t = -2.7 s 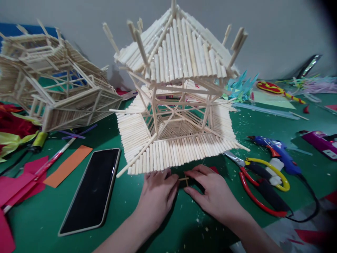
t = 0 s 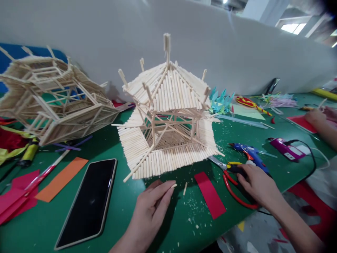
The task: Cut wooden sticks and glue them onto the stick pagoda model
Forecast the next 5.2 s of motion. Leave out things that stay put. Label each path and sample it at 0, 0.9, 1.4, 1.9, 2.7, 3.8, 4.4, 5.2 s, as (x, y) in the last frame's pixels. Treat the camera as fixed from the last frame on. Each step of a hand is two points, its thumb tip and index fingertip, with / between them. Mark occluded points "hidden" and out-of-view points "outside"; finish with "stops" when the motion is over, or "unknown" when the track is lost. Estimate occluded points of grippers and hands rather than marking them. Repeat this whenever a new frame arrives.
scissors with red and yellow handles: (233, 174) (216, 206) (211, 211) (208, 211) (208, 212) (210, 216) (210, 214) (226, 184)
long wooden stick: (172, 187) (176, 188) (172, 190) (171, 192) (174, 191) (176, 195) (173, 195) (167, 183)
left hand: (171, 191)/(177, 186) (178, 189)/(182, 188) (179, 193)/(185, 192) (178, 195)/(184, 204) (178, 194)/(179, 212) (181, 197)/(185, 213) (177, 196)/(180, 212) (165, 186)/(169, 183)
right hand: (239, 174)/(237, 170) (230, 226)/(220, 198) (223, 235)/(214, 200) (216, 231)/(209, 204) (215, 230)/(207, 209) (212, 230)/(210, 220) (211, 236)/(210, 214) (231, 193)/(231, 179)

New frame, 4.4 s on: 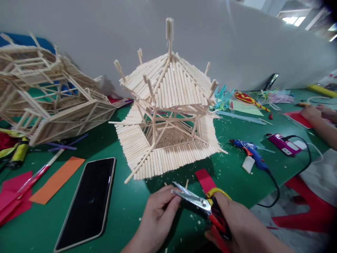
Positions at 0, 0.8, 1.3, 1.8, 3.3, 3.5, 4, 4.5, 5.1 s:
scissors with red and yellow handles: (212, 210) (226, 180) (230, 181) stops
long wooden stick: (176, 193) (168, 181) (173, 200) (168, 203) (167, 187) (166, 184) stops
short wooden stick: (186, 186) (186, 186) (188, 187) (176, 184) (177, 189) (177, 187) stops
short wooden stick: (166, 185) (166, 185) (169, 189) (164, 188) stops
left hand: (180, 195)/(183, 211) (167, 184)/(171, 181) (168, 200)/(173, 195) (161, 201)/(168, 195) (162, 191)/(166, 185) (157, 188)/(162, 185) stops
right hand: (213, 231)/(212, 210) (231, 188)/(231, 175) (191, 190)/(187, 184) (179, 191)/(174, 190) (178, 187)/(174, 185) (182, 180)/(175, 178) (183, 180)/(177, 179) (178, 192)/(175, 181) (178, 191)/(175, 180)

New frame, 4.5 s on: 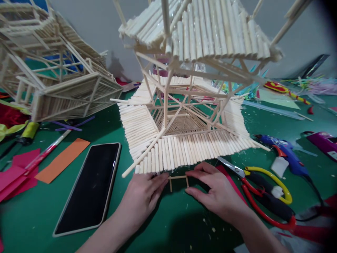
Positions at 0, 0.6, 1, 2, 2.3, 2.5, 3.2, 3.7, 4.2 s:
right hand: (189, 189)/(186, 176) (188, 188)/(186, 175) (189, 187)/(186, 174) (188, 190)/(184, 177) (189, 189)/(186, 175) (194, 183)/(186, 175) (190, 186)/(185, 176) stops

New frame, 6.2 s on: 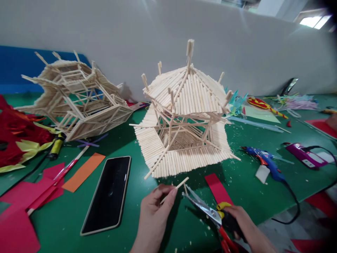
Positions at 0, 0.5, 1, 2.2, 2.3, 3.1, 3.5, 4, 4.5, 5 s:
scissors with red and yellow handles: hidden hidden (205, 220) hidden hidden (214, 230) (214, 227) (214, 226) (213, 225) (212, 224)
long wooden stick: (175, 189) (178, 193) (179, 196) (187, 206) stops
left hand: (177, 192)/(178, 193) (179, 196)/(181, 197) (181, 199)/(182, 202) (187, 209)/(188, 218) (187, 209)/(189, 216) (189, 207)/(189, 214) (189, 204)/(189, 209) (188, 204)/(187, 215) (189, 204)/(189, 215) (189, 204)/(188, 212)

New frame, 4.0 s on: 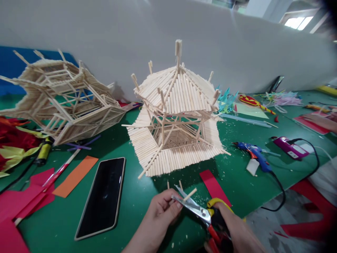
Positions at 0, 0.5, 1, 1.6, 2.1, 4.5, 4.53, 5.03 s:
scissors with red and yellow handles: (210, 220) (209, 218) (208, 218) (208, 215) (208, 215) (236, 180) stops

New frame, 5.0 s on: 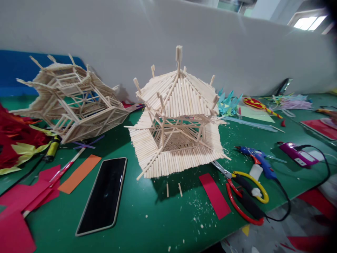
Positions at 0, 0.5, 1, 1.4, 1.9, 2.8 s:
long wooden stick: hidden (189, 229) (168, 191) (170, 197) (180, 203) (178, 203)
short wooden stick piece: hidden hidden (190, 183) (189, 192) (188, 198) (186, 196)

